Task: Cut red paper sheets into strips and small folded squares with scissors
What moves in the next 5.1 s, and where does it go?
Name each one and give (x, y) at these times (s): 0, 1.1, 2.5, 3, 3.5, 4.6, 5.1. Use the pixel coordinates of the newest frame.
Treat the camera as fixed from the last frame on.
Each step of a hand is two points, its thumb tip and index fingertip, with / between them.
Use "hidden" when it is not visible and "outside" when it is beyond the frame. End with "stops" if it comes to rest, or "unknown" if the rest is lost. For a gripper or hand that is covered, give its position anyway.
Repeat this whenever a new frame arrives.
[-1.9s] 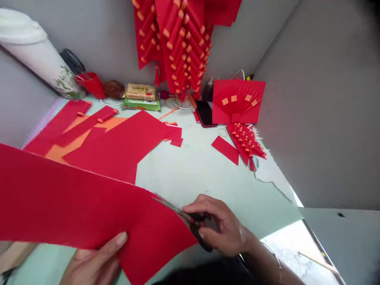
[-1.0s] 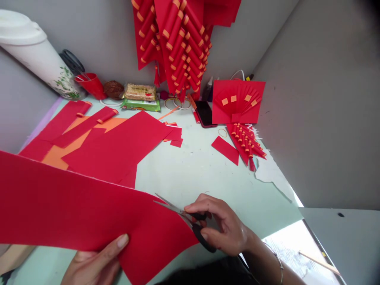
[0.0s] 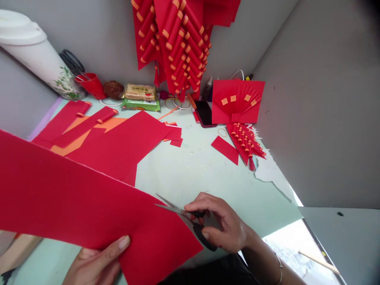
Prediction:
left hand: (134, 243)/(125, 211) (133, 240)/(125, 208) (136, 242)/(125, 206) (134, 243)/(127, 208) (135, 242)/(127, 208) (140, 238)/(135, 214) (141, 238)/(134, 209)
right hand: (200, 240)/(185, 211) (201, 243)/(185, 212) (197, 231)/(185, 211) (199, 238)/(184, 211) (198, 235)/(184, 211) (198, 236)/(183, 211) (196, 232)/(184, 212)

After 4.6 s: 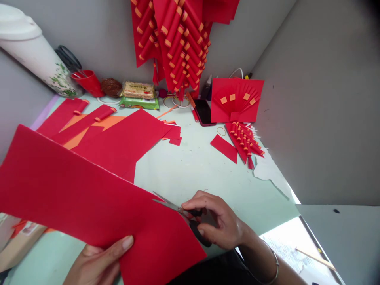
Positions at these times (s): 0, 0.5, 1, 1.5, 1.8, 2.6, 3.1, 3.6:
left hand: (139, 236)/(134, 213) (139, 236)/(132, 208) (137, 243)/(130, 210) (139, 241)/(132, 210) (135, 238)/(132, 212) (137, 238)/(133, 212) (142, 237)/(136, 210) (141, 237)/(136, 211)

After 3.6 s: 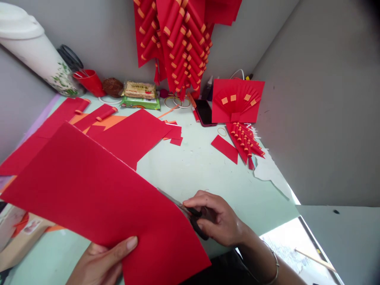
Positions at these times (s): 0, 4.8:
red paper sheet: (112, 203) (107, 182)
black-handled scissors: (189, 212) (193, 176)
left hand: (142, 235)/(137, 209) (116, 198)/(95, 178)
right hand: (195, 228)/(184, 206) (206, 189)/(188, 173)

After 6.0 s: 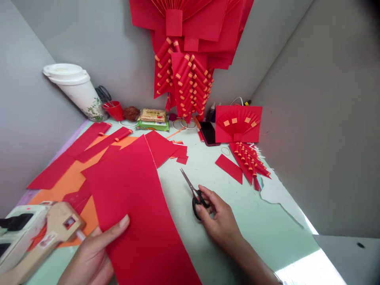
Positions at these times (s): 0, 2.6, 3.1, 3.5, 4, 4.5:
red paper sheet: (138, 212) hidden (171, 236) (166, 208) (167, 210) (163, 205)
black-handled scissors: (196, 194) (211, 191) (210, 196) (212, 189) (206, 193) (216, 186)
right hand: (200, 208)/(198, 188) (217, 217)/(208, 187) (212, 222)/(204, 192) (202, 207)/(203, 186) (199, 204)/(199, 190) (210, 196)/(210, 183)

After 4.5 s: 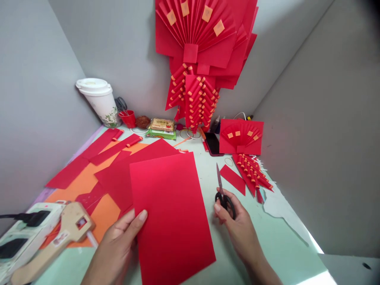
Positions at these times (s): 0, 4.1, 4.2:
left hand: (147, 211)/(149, 202) (166, 246)/(172, 247) (166, 244)/(171, 245)
right hand: (216, 204)/(216, 192) (196, 264)/(189, 256) (197, 269)/(190, 259)

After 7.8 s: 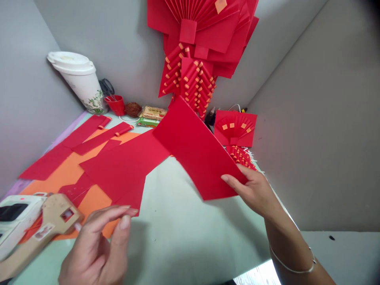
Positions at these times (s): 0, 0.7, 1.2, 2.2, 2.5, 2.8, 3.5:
red paper sheet: (196, 149) (193, 160) (177, 191) stops
red paper sheet: (128, 162) (128, 162) (128, 162) (146, 162) (185, 160) (169, 200) (146, 197)
right hand: (224, 176)/(220, 171) (234, 176)/(221, 169) (204, 200)/(195, 176) (176, 141)/(178, 143) (210, 145)/(216, 145) (194, 169)/(194, 165) (227, 186)/(218, 180)

